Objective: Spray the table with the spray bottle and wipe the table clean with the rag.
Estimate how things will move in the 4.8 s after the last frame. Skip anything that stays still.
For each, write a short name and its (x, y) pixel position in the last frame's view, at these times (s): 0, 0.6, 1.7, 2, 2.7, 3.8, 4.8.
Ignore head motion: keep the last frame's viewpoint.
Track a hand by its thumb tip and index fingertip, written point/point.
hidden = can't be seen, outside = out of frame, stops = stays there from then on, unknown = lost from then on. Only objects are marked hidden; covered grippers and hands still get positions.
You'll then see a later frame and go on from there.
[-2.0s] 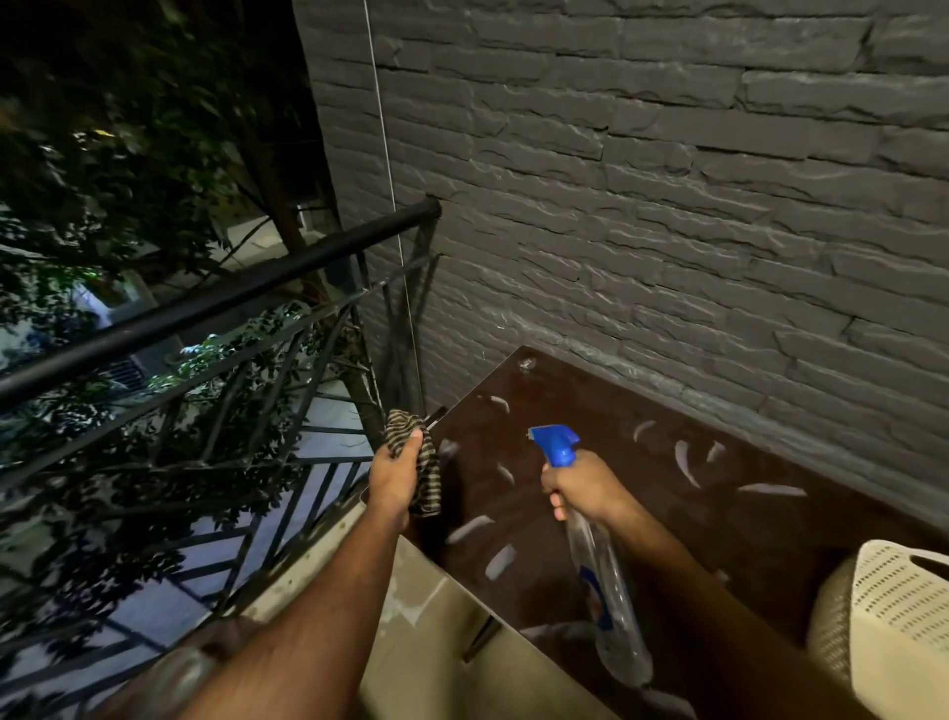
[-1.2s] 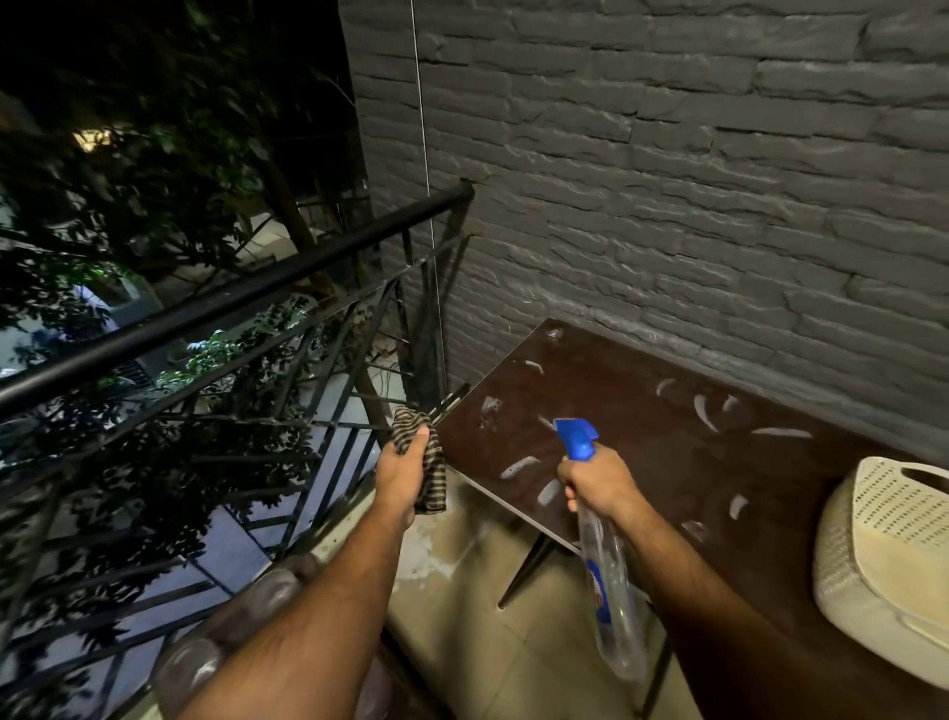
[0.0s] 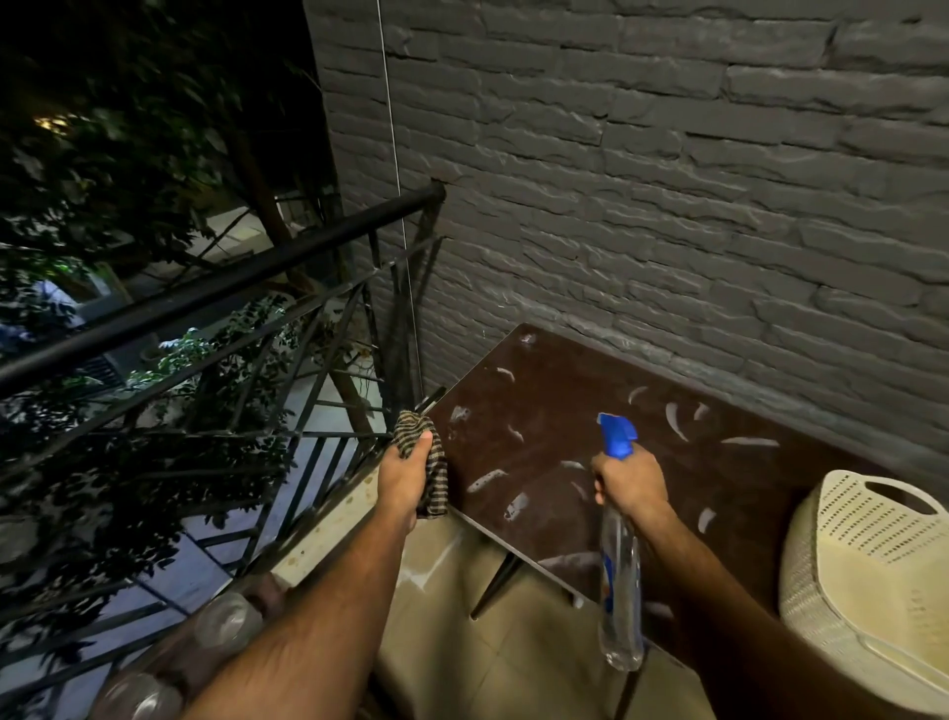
clear spray bottle with blue nozzle: (620, 540) (685, 445) (561, 369) (564, 359) (572, 363) stops
checkered rag: (427, 462) (491, 408) (524, 327) (524, 347) (555, 357) (549, 378) (506, 352)
left hand: (427, 431)/(424, 439) (492, 382)/(484, 392) (527, 335)/(517, 327) (534, 352)/(523, 339) (556, 357)/(555, 347) (550, 387)/(560, 379) (514, 358)/(515, 346)
right hand: (598, 464)/(598, 466) (667, 377)/(670, 385) (551, 321)/(559, 333) (554, 324)/(560, 337) (565, 336)/(570, 345) stops

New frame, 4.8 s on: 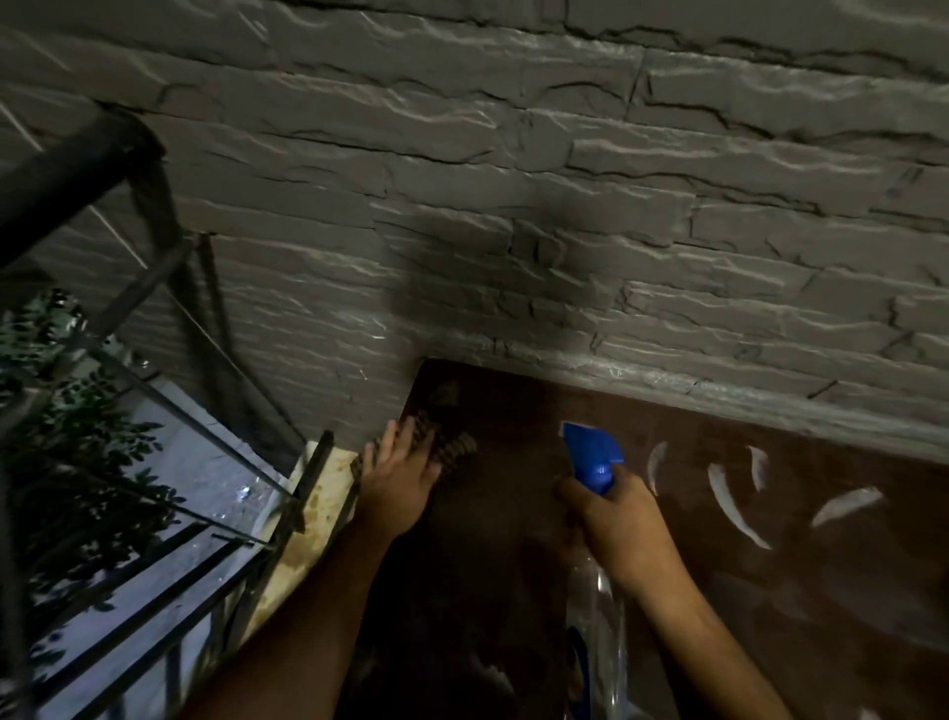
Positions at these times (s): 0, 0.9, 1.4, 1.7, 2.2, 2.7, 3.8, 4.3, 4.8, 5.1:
clear spray bottle with blue nozzle: (592, 594) (572, 677) outside outside outside outside outside outside outside outside
checkered rag: (415, 451) (413, 502) (461, 635) (434, 623) (410, 718) outside outside outside outside outside
left hand: (434, 462)/(427, 428) (464, 542)/(460, 497) (486, 677)/(491, 613) (472, 673)/(467, 611) outside/(436, 680) outside/(339, 666) outside outside outside outside
right hand: (554, 485)/(567, 487) (521, 555)/(535, 546) (553, 643)/(567, 624) (571, 705)/(582, 687) outside outside outside outside outside outside

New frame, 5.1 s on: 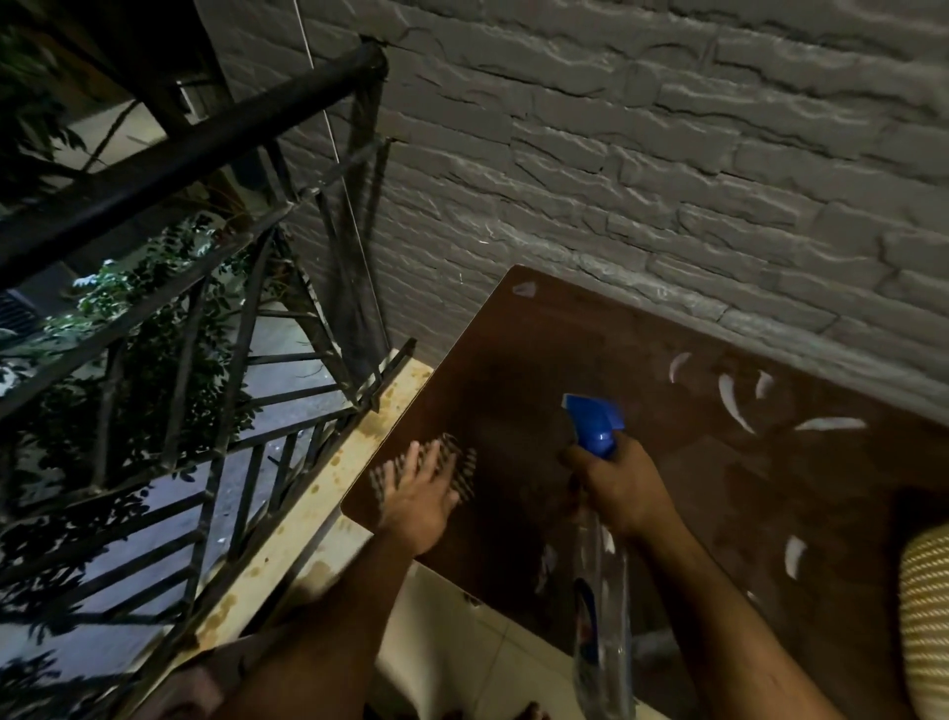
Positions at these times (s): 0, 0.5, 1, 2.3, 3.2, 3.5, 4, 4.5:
clear spray bottle with blue nozzle: (601, 557) (632, 574) (675, 570) (678, 430) (692, 388) (705, 405) (732, 415) (774, 398)
checkered rag: (427, 472) (495, 495) (542, 521) (551, 372) (610, 347) (644, 326) (679, 349) (672, 358)
left hand: (463, 496)/(464, 457) (522, 524)/(524, 478) (550, 567)/(558, 527) (565, 388)/(568, 361) (608, 343)/(605, 318) (665, 339)/(641, 315) (693, 357)/(676, 339) (683, 367)/(675, 343)
right hand: (563, 453)/(570, 451) (600, 465)/(607, 462) (647, 470)/(653, 464) (651, 361)/(658, 365) (682, 336)/(685, 342) (692, 354)/(698, 359) (712, 369)/(723, 372) (735, 388)/(756, 391)

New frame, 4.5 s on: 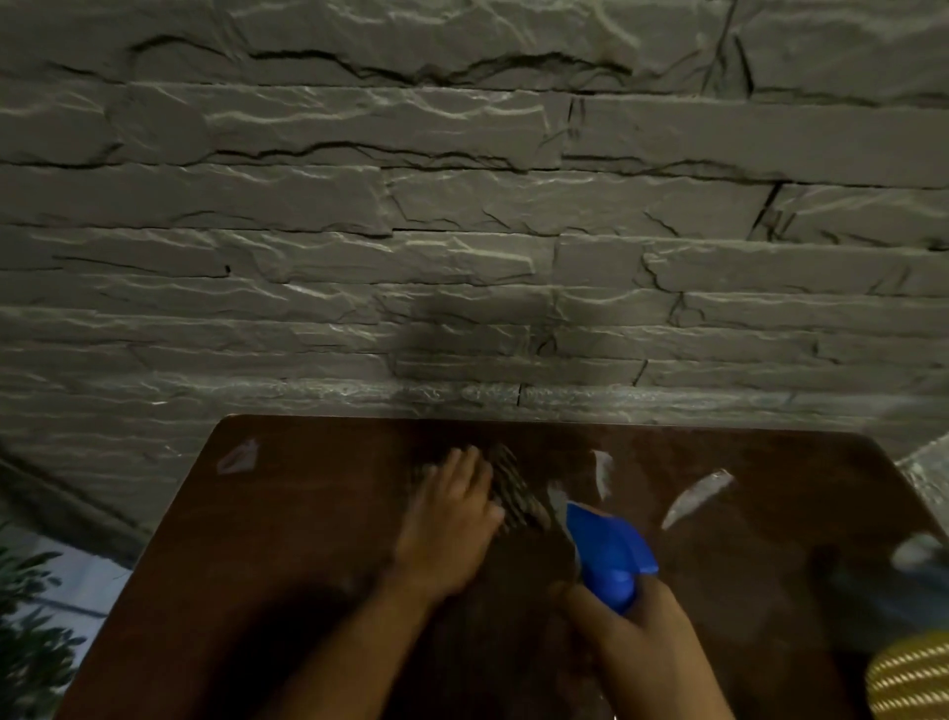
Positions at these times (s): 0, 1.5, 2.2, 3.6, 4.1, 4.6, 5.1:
clear spray bottle with blue nozzle: (609, 594) outside outside hidden hidden hidden hidden
checkered rag: (477, 487) (454, 689) outside outside outside outside outside
left hand: (493, 500)/(476, 457) (440, 709)/(458, 633) outside outside/(345, 708) outside outside outside
right hand: (546, 596)/(578, 586) outside outside outside outside unknown

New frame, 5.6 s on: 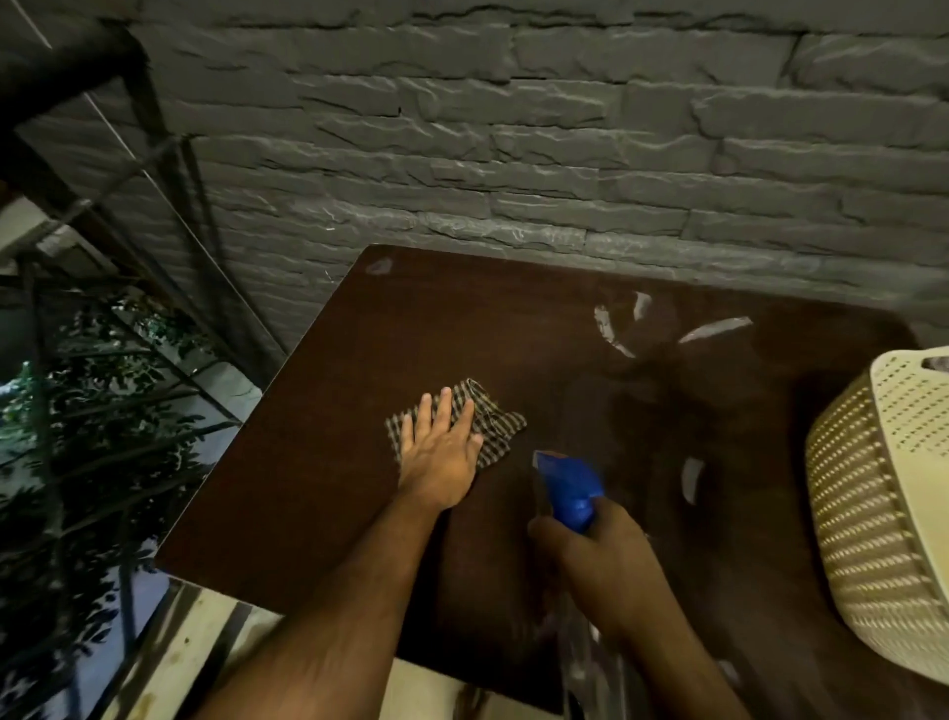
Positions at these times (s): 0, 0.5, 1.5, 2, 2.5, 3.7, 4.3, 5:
clear spray bottle with blue nozzle: (587, 641) (542, 415) (588, 360) (564, 368) (554, 371) (662, 364) (674, 366) (683, 386)
checkered rag: (457, 425) (472, 327) (534, 282) (417, 272) (393, 302) (513, 309) (524, 284) (547, 306)
left hand: (475, 430)/(466, 396) (488, 326)/(481, 303) (562, 281)/(538, 261) (428, 275)/(420, 255) (416, 301)/(394, 285) (531, 312)/(521, 288) (542, 286)/(534, 265) (569, 303)/(532, 281)
right hand: (531, 526)/(542, 526) (506, 340)/(520, 355) (570, 303)/(579, 309) (539, 312)/(551, 316) (524, 307)/(535, 314) (633, 282)/(644, 286) (643, 295)/(653, 309) (660, 322)/(680, 325)

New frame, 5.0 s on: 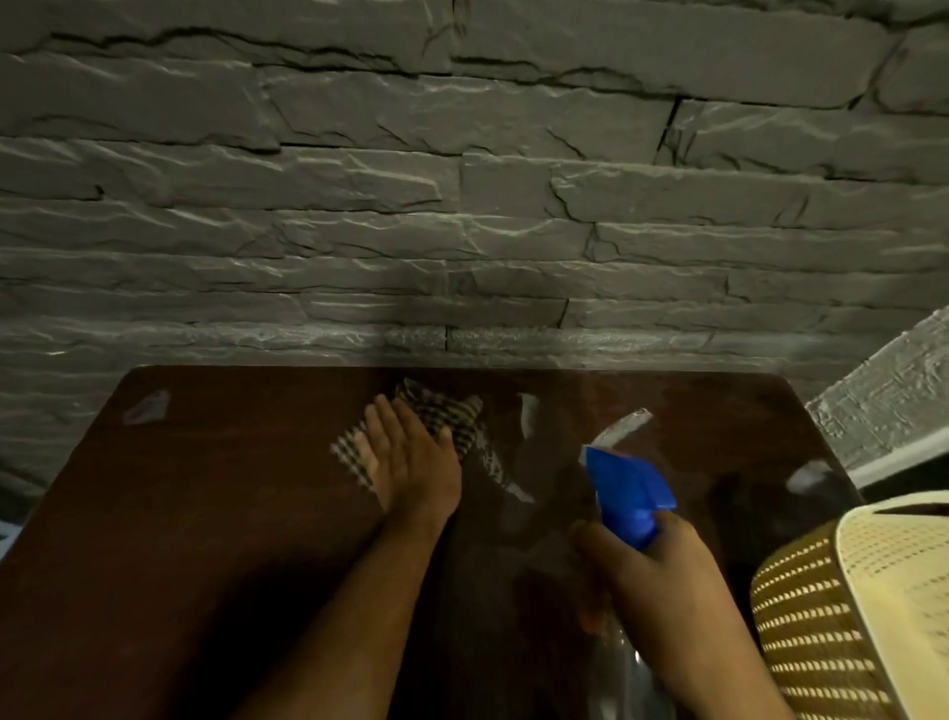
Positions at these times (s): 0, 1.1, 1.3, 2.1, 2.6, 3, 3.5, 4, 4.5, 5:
clear spray bottle with blue nozzle: (623, 661) (643, 705) outside outside outside outside outside outside hidden hidden
checkered rag: (411, 434) (476, 477) (438, 418) (417, 456) (406, 463) (392, 522) (381, 569) (372, 626) (379, 687) (343, 691)
left hand: (439, 426)/(386, 400) (491, 485)/(473, 436) (480, 425)/(454, 387) (447, 460)/(429, 415) (442, 466)/(418, 421) (424, 528)/(402, 480) (438, 580)/(413, 521) (409, 637)/(384, 572) (426, 712)/(398, 631) (386, 700)/(355, 623)
right hand: (567, 527)/(594, 526) (586, 570)/(616, 555) (582, 590)/(607, 572) (569, 664)/(612, 652) outside outside outside outside outside outside

